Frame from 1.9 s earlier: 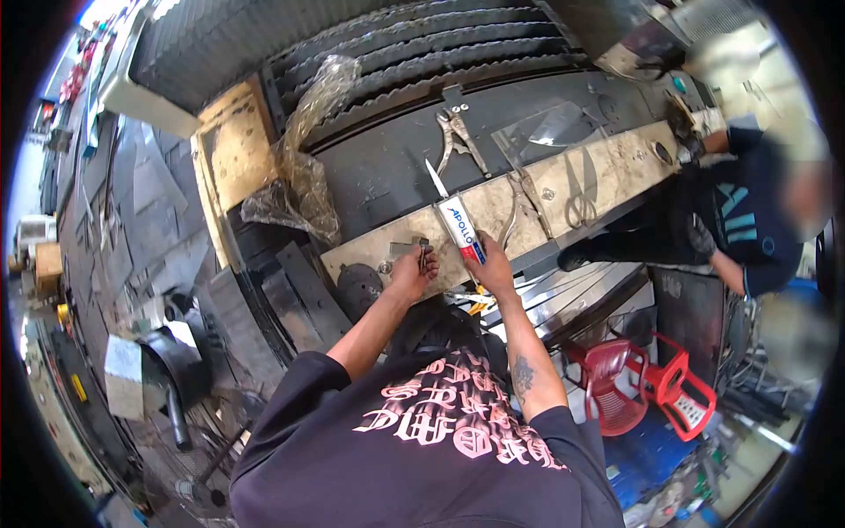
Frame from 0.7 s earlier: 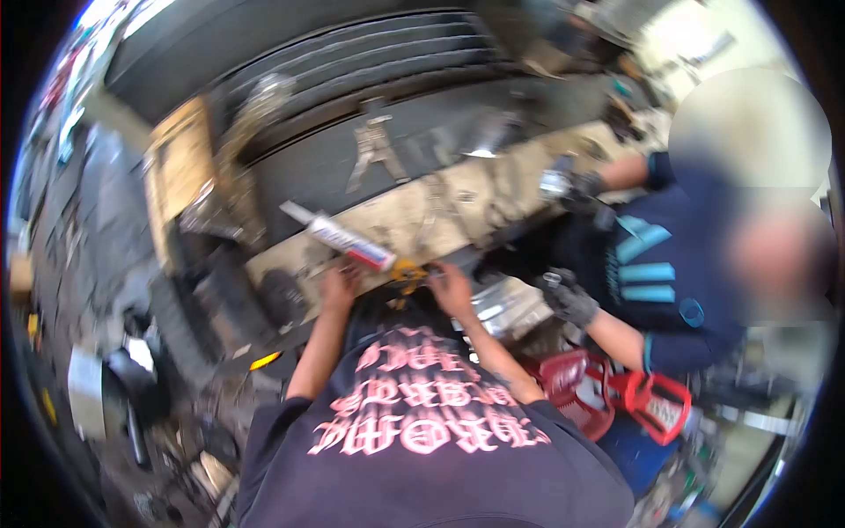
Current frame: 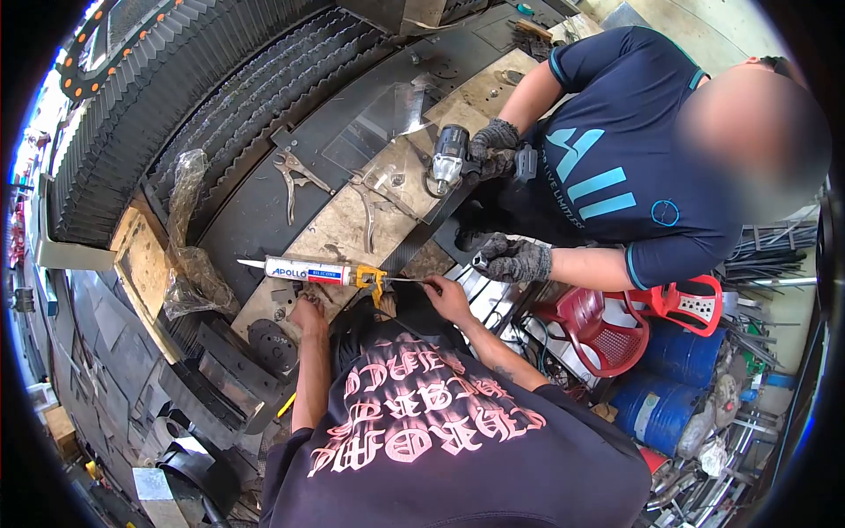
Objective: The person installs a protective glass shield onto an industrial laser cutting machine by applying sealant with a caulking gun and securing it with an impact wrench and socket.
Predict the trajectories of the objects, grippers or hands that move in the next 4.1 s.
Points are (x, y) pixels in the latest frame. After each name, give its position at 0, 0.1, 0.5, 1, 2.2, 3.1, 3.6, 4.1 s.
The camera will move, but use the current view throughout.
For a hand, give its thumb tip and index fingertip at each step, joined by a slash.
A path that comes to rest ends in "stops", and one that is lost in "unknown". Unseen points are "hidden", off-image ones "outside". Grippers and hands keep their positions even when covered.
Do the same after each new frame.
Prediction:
left hand: (303, 294)/(306, 291) (302, 296)/(305, 292) (301, 295)/(303, 292) (300, 298)/(302, 293) (315, 295)/(307, 297) (317, 383)/(322, 344) (322, 381)/(324, 336) (322, 377)/(325, 334)
right hand: (427, 288)/(427, 282) (428, 287)/(428, 281) (435, 282)/(436, 280) (432, 282)/(435, 283) (419, 326)/(426, 323) (455, 372)/(433, 338) (450, 359)/(421, 335) (448, 363)/(420, 331)

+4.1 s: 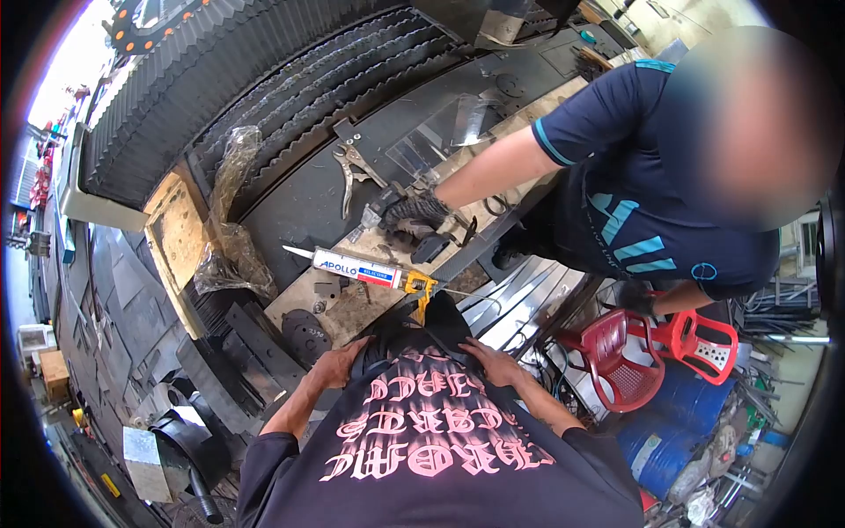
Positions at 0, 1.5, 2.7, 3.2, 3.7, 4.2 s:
clear glass shield panel: (452, 152) (452, 152) (475, 164) (489, 141) (485, 142) (517, 72)
left hand: (360, 378)/(370, 335) (398, 382)/(408, 347) (493, 227)/(482, 231) (485, 198)/(485, 201) (502, 196)/(481, 193) (555, 130)/(527, 127)
right hand: (484, 379)/(463, 345) (535, 370)/(520, 330) (609, 249)/(604, 245) (585, 142)/(578, 141) (528, 111)/(527, 116) (579, 58)/(575, 59)

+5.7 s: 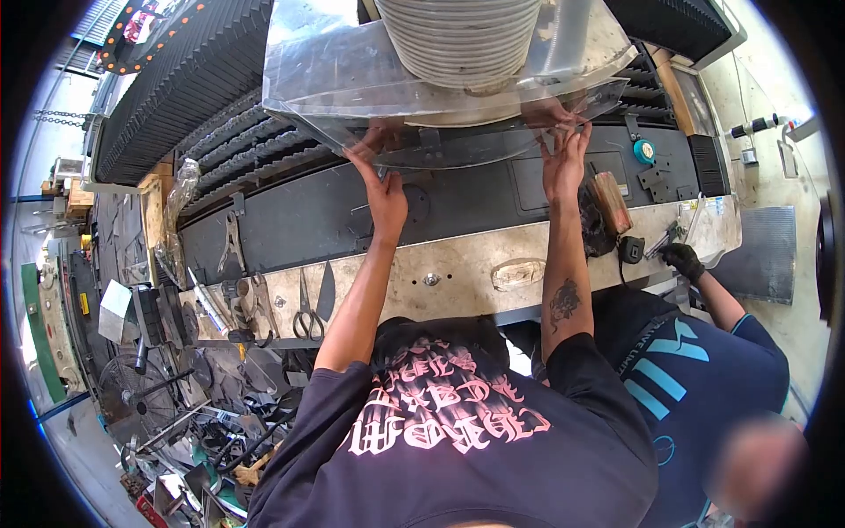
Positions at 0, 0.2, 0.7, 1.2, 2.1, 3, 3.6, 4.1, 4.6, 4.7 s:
clear glass shield panel: (469, 128) (469, 130) (448, 136) (450, 136) (450, 136) (455, 140) (456, 138) stops
left hand: (398, 175)/(346, 151) (394, 171)/(346, 149) (362, 166)/(344, 160) (358, 164)/(381, 155) (361, 158)/(383, 152) stops
right hand: (577, 134)/(586, 123) (574, 134)/(582, 125) (566, 131)/(551, 127) (568, 134)/(544, 129) (565, 132)/(537, 131) (567, 126)/(539, 122) stops

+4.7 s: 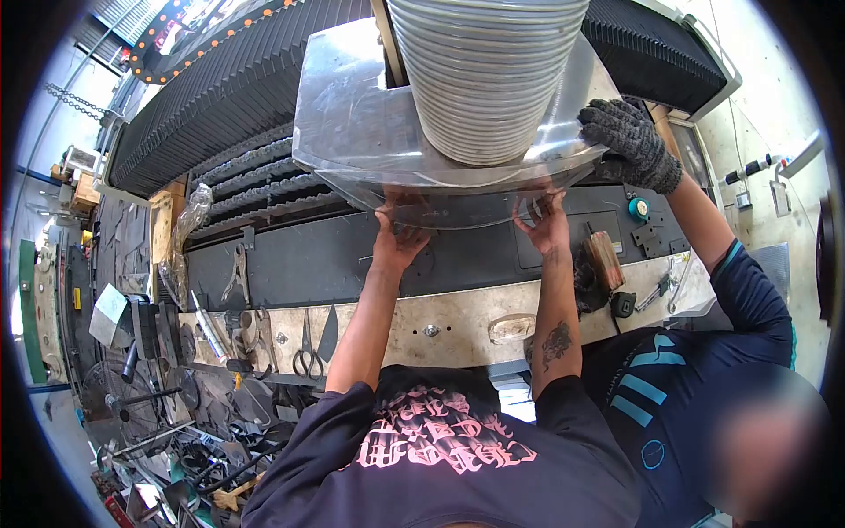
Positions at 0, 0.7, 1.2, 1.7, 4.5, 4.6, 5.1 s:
left hand: (375, 211)/(396, 212) (356, 210)/(395, 206) (355, 197)/(398, 208) stops
right hand: (566, 190)/(543, 185) (582, 184)/(553, 185) (587, 174)/(547, 195) (588, 175)/(546, 195) (554, 216)/(556, 163) (575, 189)/(550, 180) (587, 177)/(548, 195)

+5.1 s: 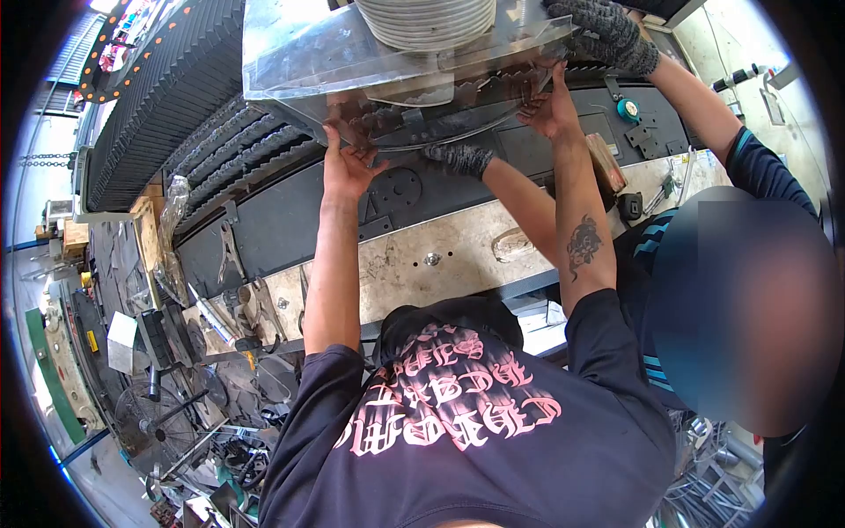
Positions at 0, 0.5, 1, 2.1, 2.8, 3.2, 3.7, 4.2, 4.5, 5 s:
clear glass shield panel: (442, 103) (439, 98) (436, 96) (439, 97) (427, 107) (429, 117) (426, 110) (440, 143) (383, 237) (290, 324)
left hand: (320, 128)/(369, 138) (321, 126)/(359, 115) (324, 124)/(360, 115) (324, 124)/(363, 115) (328, 129)/(331, 129) (318, 143)/(331, 140) (319, 148)/(329, 142) (306, 171)/(321, 155) (252, 241)/(260, 211) (192, 360)/(179, 306)
right hand: (566, 62)/(528, 92) (565, 61)/(528, 92) (567, 61)/(526, 92) (568, 65)/(522, 92) (546, 60)/(525, 59) (530, 75)/(511, 71) (511, 91)/(498, 83) (510, 108)/(501, 97) (536, 132)/(527, 112) (505, 237)/(474, 149)

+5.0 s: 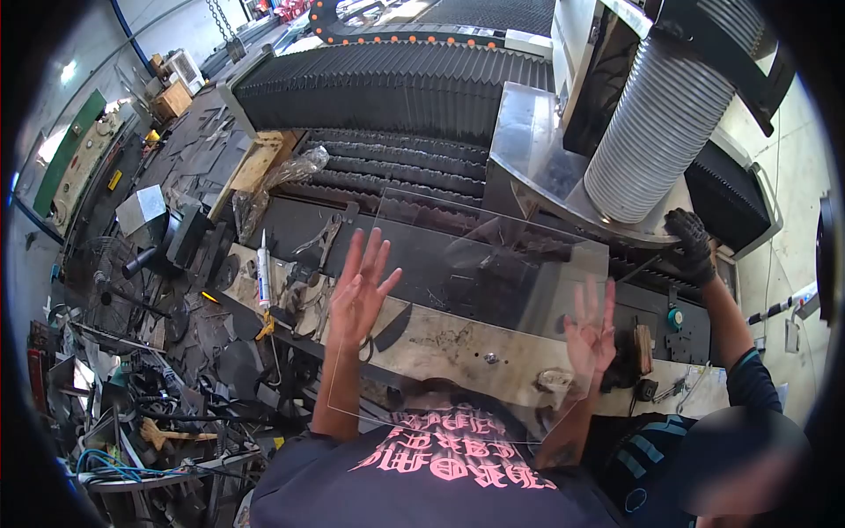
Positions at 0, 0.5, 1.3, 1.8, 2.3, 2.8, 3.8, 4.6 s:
clear glass shield panel: (473, 310) (478, 304) (510, 287) (510, 297) (497, 284) (510, 284) (473, 342) (517, 343)
left hand: (352, 275)/(362, 233) (344, 285)/(361, 241) (365, 312)/(355, 248) (363, 308)/(353, 240) (367, 310)/(365, 247) (379, 301)/(369, 241) (425, 274)/(414, 268) (436, 267)/(445, 266)
right hand: (621, 326)/(614, 282) (618, 312)/(619, 268) (636, 343)/(666, 285) (645, 348)/(677, 288) unknown

